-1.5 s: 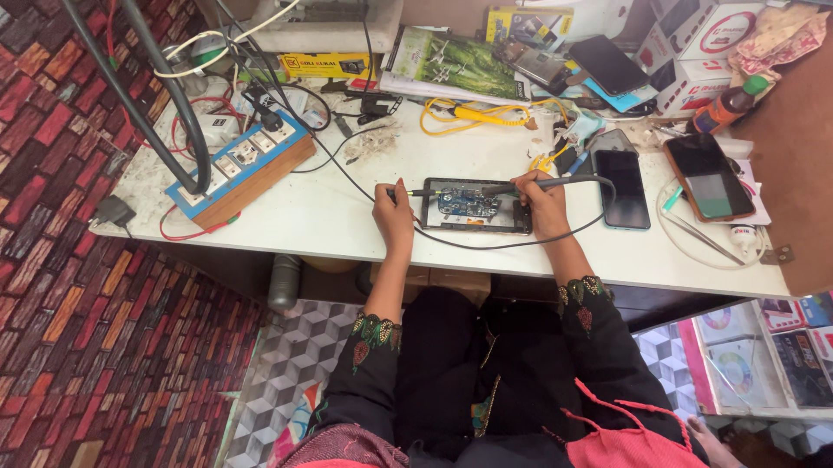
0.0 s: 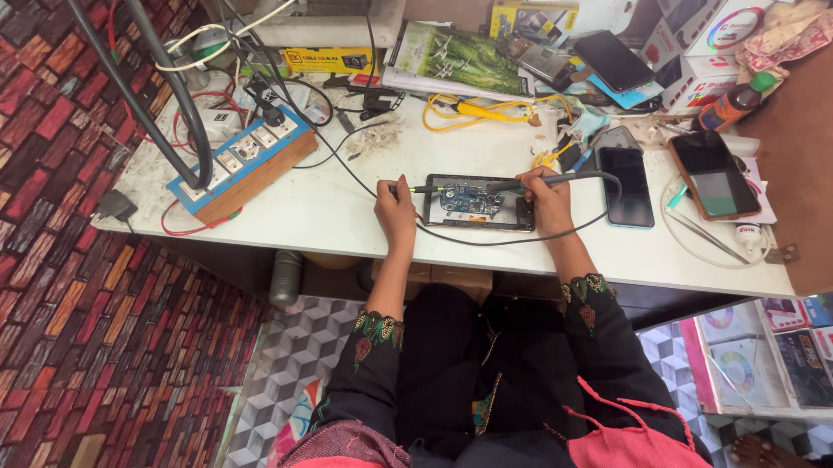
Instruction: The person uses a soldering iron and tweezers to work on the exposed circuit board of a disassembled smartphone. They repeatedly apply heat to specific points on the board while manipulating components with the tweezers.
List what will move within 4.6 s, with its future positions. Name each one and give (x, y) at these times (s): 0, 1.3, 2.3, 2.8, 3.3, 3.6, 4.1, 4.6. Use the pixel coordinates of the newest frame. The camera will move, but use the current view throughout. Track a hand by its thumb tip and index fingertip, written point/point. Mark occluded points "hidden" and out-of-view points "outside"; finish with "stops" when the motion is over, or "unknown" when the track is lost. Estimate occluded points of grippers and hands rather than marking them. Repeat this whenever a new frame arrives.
right hand: (526, 177)/(525, 182) (535, 174)/(533, 178) (542, 160)/(536, 164) (540, 181)/(536, 181) (533, 184)/(529, 184) stops

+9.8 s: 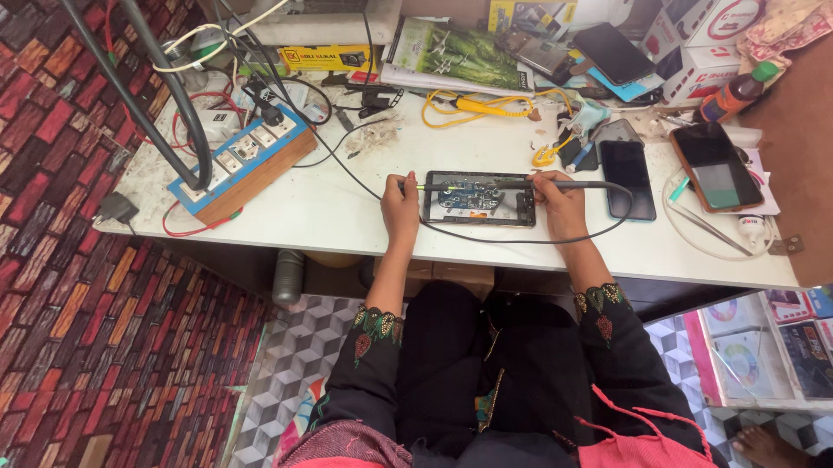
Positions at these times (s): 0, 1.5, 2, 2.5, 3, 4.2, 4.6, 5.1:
grey corded soldering iron: (536, 185) (533, 185) (534, 186) (536, 184) (534, 185) (551, 180) (555, 182) (552, 199)
thin black and yellow tweezers tool: (431, 187) hidden (432, 188) (430, 186) (433, 187) (427, 183) (425, 176) (426, 170)
right hand: (536, 179)/(531, 181) (531, 182)/(524, 183) (531, 182)/(525, 183) (533, 179)/(528, 180) (532, 181)/(527, 183) (541, 175)/(536, 173) (548, 175)/(541, 173) (562, 199)/(556, 190)

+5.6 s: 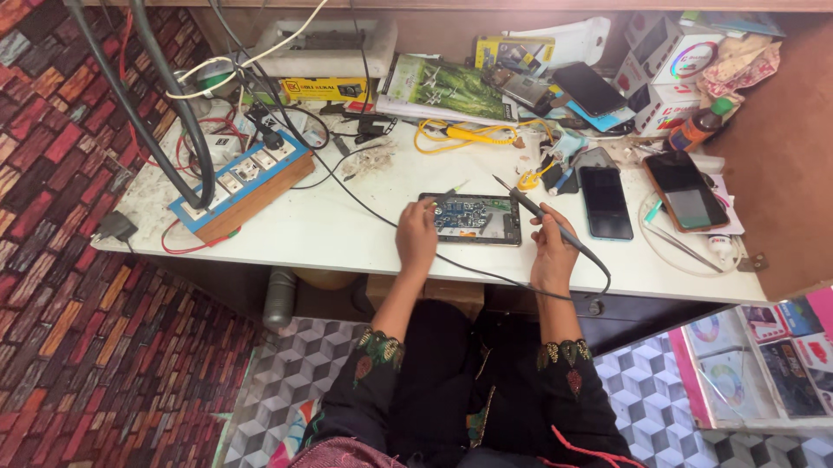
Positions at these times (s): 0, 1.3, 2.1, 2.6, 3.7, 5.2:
left hand: (431, 206)/(431, 200) (448, 210)/(442, 207) (440, 209)/(435, 208) (439, 209)/(435, 208) stops
right hand: (546, 217)/(542, 205) (525, 225)/(521, 212) (536, 217)/(533, 207) stops

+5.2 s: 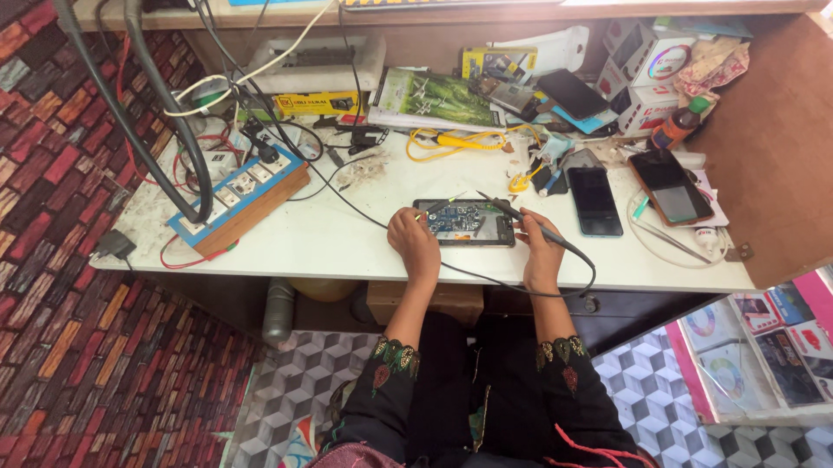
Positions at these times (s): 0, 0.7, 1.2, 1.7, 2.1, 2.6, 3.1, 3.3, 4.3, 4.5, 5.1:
thin black and yellow tweezers tool: (431, 209) (430, 206) (447, 201) (464, 205) (455, 202) (449, 200) (446, 198) stops
left hand: (425, 216)/(420, 215) (420, 214)/(416, 212) (440, 216)/(437, 209) (453, 223)/(453, 208) (447, 222)/(446, 207) (443, 221)/(440, 205) (440, 221)/(436, 204) stops

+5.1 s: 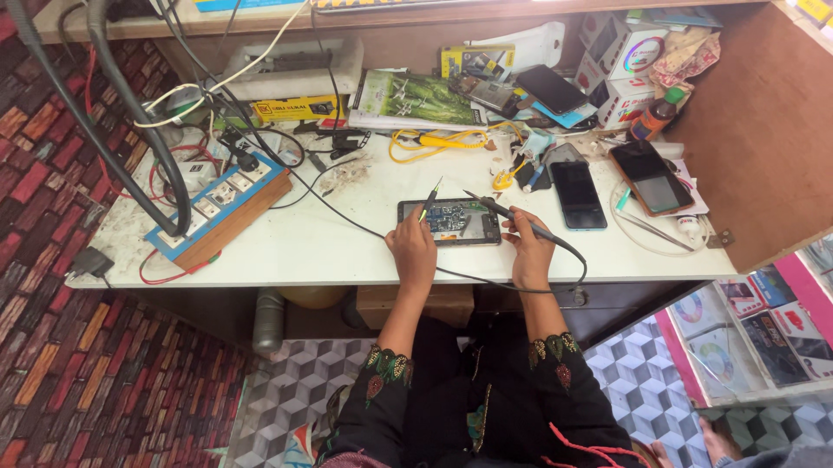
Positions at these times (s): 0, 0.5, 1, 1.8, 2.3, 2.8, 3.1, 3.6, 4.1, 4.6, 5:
thin black and yellow tweezers tool: (428, 202) (422, 203) (408, 214) stops
left hand: (425, 223)/(420, 207) (420, 221)/(416, 208) (400, 221)/(402, 217) (395, 222)/(400, 222) stops

